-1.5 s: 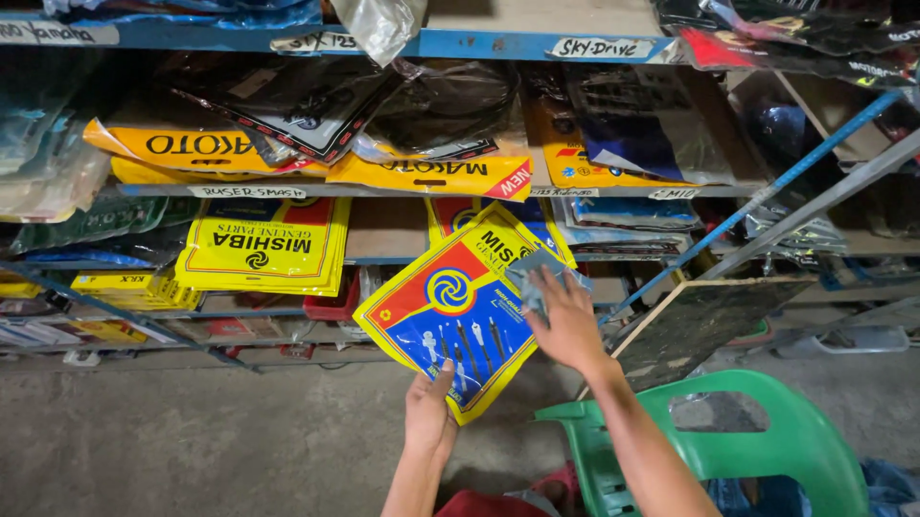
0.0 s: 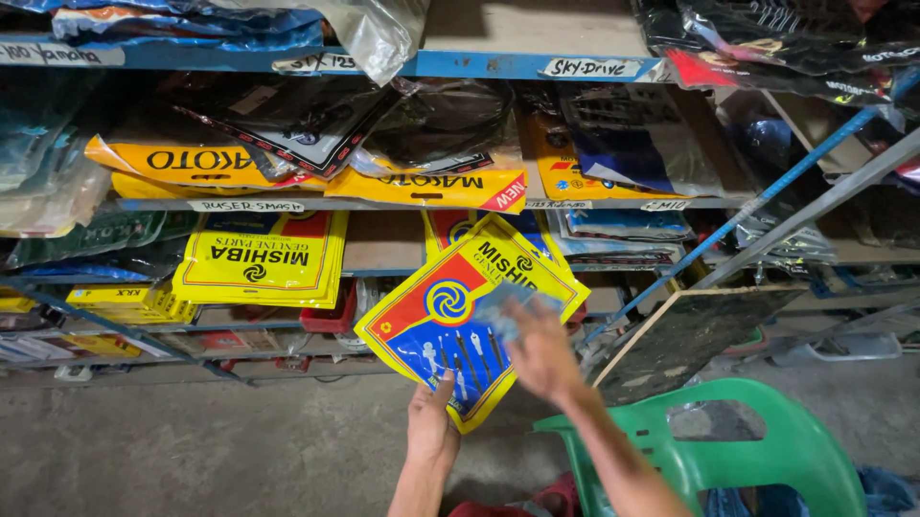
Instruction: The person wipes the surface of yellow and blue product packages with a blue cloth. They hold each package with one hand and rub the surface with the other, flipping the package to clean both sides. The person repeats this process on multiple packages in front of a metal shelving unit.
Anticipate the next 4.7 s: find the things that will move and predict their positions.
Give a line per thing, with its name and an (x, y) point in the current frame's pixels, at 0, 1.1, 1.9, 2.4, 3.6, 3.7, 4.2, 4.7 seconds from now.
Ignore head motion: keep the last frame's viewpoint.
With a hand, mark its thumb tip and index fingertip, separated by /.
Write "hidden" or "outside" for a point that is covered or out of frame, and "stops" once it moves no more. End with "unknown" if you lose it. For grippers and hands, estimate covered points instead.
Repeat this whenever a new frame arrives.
blue cloth: (512, 307) (531, 296) (526, 299) (539, 297) (540, 362) (517, 367) (477, 345) (407, 327)
yellow and blue Mishiba package: (469, 317) (469, 318) (469, 315) (470, 319) (425, 318) (413, 312) (355, 299) (314, 271)
left hand: (447, 376)/(453, 365) (444, 378)/(447, 368) (447, 376)/(444, 360) (449, 381)/(451, 370) (421, 394)/(428, 373) (436, 393)/(442, 378) (332, 350)/(339, 350) (306, 348)/(302, 342)
right hand: (500, 329)/(485, 306) (526, 318)/(520, 287) (517, 319)/(501, 294) (550, 325)/(542, 292) (514, 362)/(505, 350) (495, 363)/(484, 352) (453, 320)/(464, 323) (398, 299)/(404, 307)

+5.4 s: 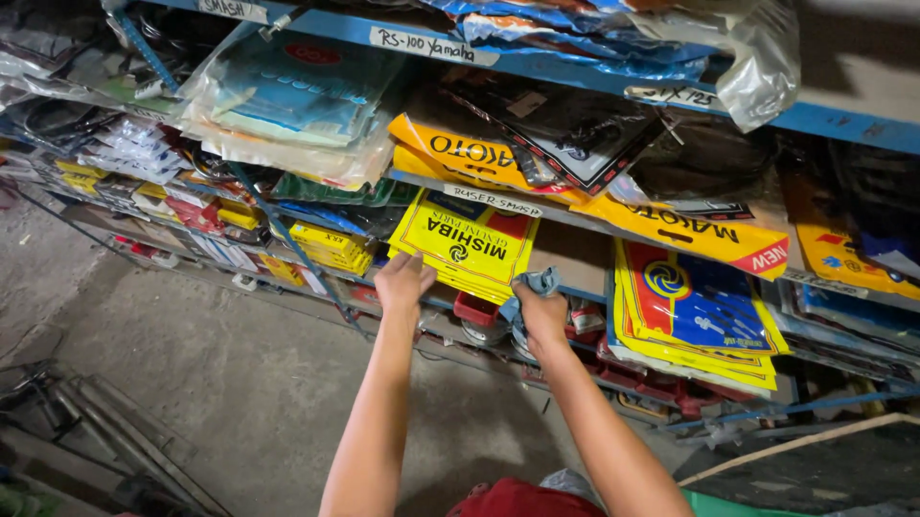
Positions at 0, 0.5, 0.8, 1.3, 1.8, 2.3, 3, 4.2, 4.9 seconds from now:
blue cloth: (529, 296) (553, 342) (622, 422) (667, 478) (706, 459) (693, 461) (892, 477) (707, 422) (733, 422)
yellow and blue Mishiba package: (471, 227) (485, 241) stops
yellow and blue Mishiba package: (697, 297) (697, 297) (697, 297) (778, 353) (819, 371) (756, 371) (730, 359) (743, 364) (755, 368)
left hand: (414, 253)/(405, 250) (473, 338)/(482, 335) (604, 377)/(607, 387) (636, 378)/(641, 373) (651, 425)/(649, 416) (631, 439)/(616, 405) (637, 441)/(642, 438) (645, 441)/(660, 430) (649, 423)/(671, 412)
right hand: (509, 282)/(523, 284) (538, 321)/(546, 329) (630, 401)/(622, 408) (688, 466)/(671, 460) (727, 455)/(710, 447) (707, 429)/(698, 416) (896, 483)/(889, 475) (678, 461)/(700, 417) (709, 453)/(709, 415)

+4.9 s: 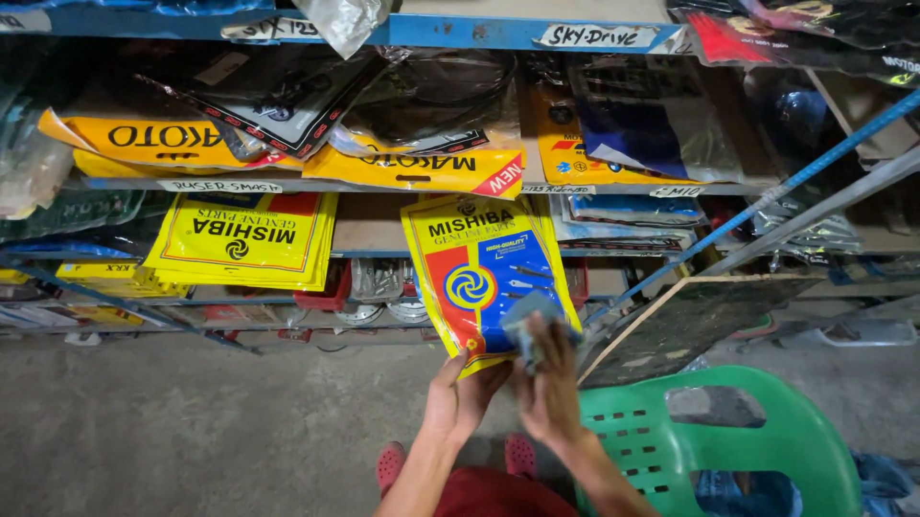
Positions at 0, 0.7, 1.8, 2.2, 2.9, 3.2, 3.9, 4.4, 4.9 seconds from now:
blue cloth: (535, 323) (540, 315) (525, 337) (521, 342) (525, 319) (487, 361) (491, 363) (516, 334) (551, 299)
yellow and blue Mishiba package: (486, 277) (480, 272) (462, 314) (456, 316) (460, 320) (454, 308) (465, 305) (464, 310) (463, 318)
left hand: (467, 351)/(491, 332) (444, 351)/(468, 328) (480, 387)/(473, 366) (466, 397)/(456, 375) (458, 402)/(447, 377) (455, 385)/(453, 371) (456, 382)/(462, 369) (462, 382)/(456, 362) (460, 394)/(458, 375)
right hand: (519, 359)/(516, 324) (548, 326)/(558, 302) (531, 327)/(526, 353) (527, 341)/(527, 339) (535, 316)/(525, 328) (499, 365)/(484, 376) (501, 371)/(486, 384) (520, 334)/(509, 323) (564, 295)/(534, 309)

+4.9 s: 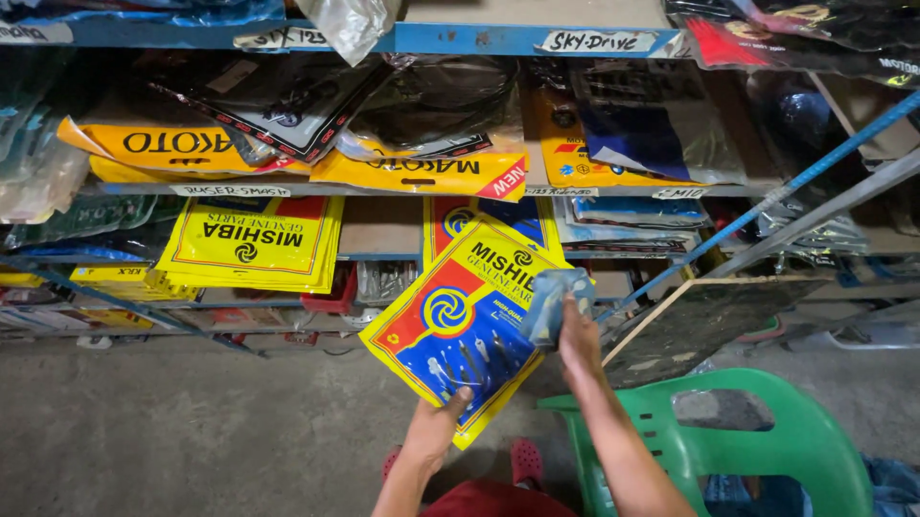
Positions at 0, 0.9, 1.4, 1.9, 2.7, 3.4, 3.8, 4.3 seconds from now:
blue cloth: (558, 303) (527, 342) (562, 314) (544, 319) (560, 305) (586, 327) (517, 338) (483, 339)
yellow and blue Mishiba package: (470, 322) (485, 311) (480, 314) (482, 307) (475, 308) stops
left hand: (467, 397)/(465, 377) (473, 378)/(476, 367) (458, 386)/(459, 373) (465, 376)/(469, 365) (461, 380)/(462, 371) (460, 380)/(462, 375) (450, 369)/(462, 366) (447, 367)/(456, 369)
right hand: (570, 299)/(541, 313) (531, 337)/(517, 339) (566, 311)/(555, 338) (529, 333)/(521, 333) (561, 315)/(544, 331) (592, 325)/(573, 298) (564, 311)/(522, 298) (510, 305)/(484, 297)

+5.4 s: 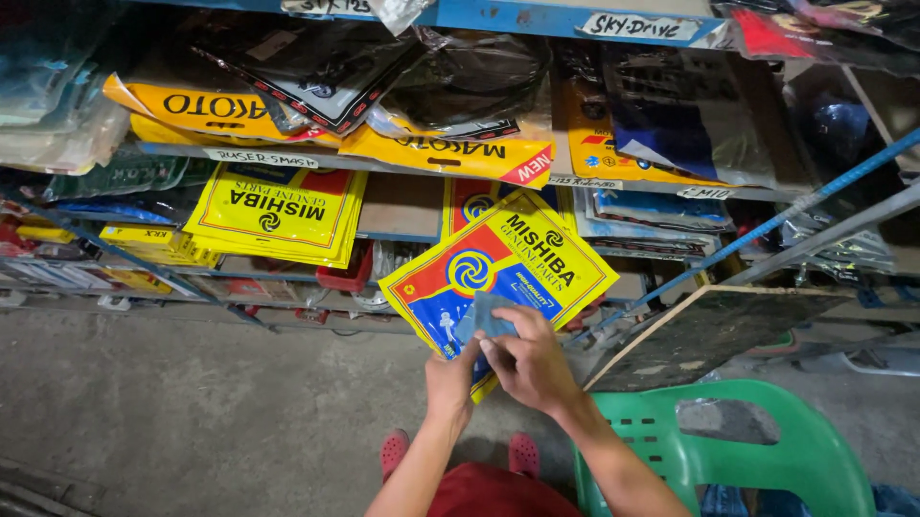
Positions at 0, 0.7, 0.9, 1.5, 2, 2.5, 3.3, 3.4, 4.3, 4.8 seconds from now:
blue cloth: (486, 319) (530, 267) (485, 324) (487, 326) (562, 277) (519, 315) (564, 290) (560, 291) (556, 304) (550, 318)
yellow and blue Mishiba package: (496, 286) (497, 285) (502, 283) (502, 282) (504, 276) (498, 280) (491, 283) (486, 287) (476, 293) (476, 294)
left hand: (476, 339)/(475, 338) (473, 365)/(404, 333) (464, 385)/(449, 320) (452, 376)/(454, 327) (489, 365)/(467, 317) (470, 358)/(479, 336) (467, 353)/(481, 319) (486, 352)/(495, 319) (470, 357)/(490, 334) (472, 360)/(494, 341)
right hand: (483, 347)/(487, 346) (537, 279)/(533, 246) (486, 362)/(466, 329) (486, 389)/(467, 339) (555, 324)/(540, 281) (533, 351)/(493, 324) (577, 328)/(555, 282) (568, 333)/(553, 286) (549, 351)/(549, 305) (530, 354)/(548, 319)

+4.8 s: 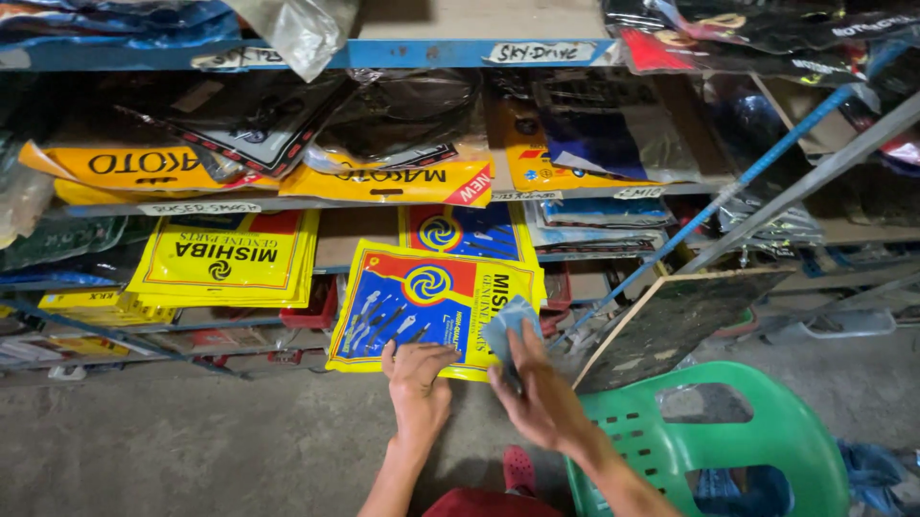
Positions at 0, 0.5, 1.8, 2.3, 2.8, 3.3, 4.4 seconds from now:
blue cloth: (510, 329) (549, 317) (531, 326) (523, 310) (521, 307) (508, 317) (492, 294)
yellow and blue Mishiba package: (436, 314) (464, 332) (458, 306) (475, 322) (472, 320) (454, 311) (450, 328)
left hand: (440, 380)/(458, 359) (464, 382)/(481, 380) (455, 385)/(464, 381) (442, 391)/(454, 386) (424, 380)/(434, 373) (456, 386)/(459, 371) (445, 397)/(448, 380)
right hand: (492, 367)/(510, 330) (537, 337)/(548, 300) (507, 365)/(514, 328) (504, 337)/(517, 307) (499, 323)/(521, 295) (478, 345)/(506, 309) (468, 318)/(477, 284)

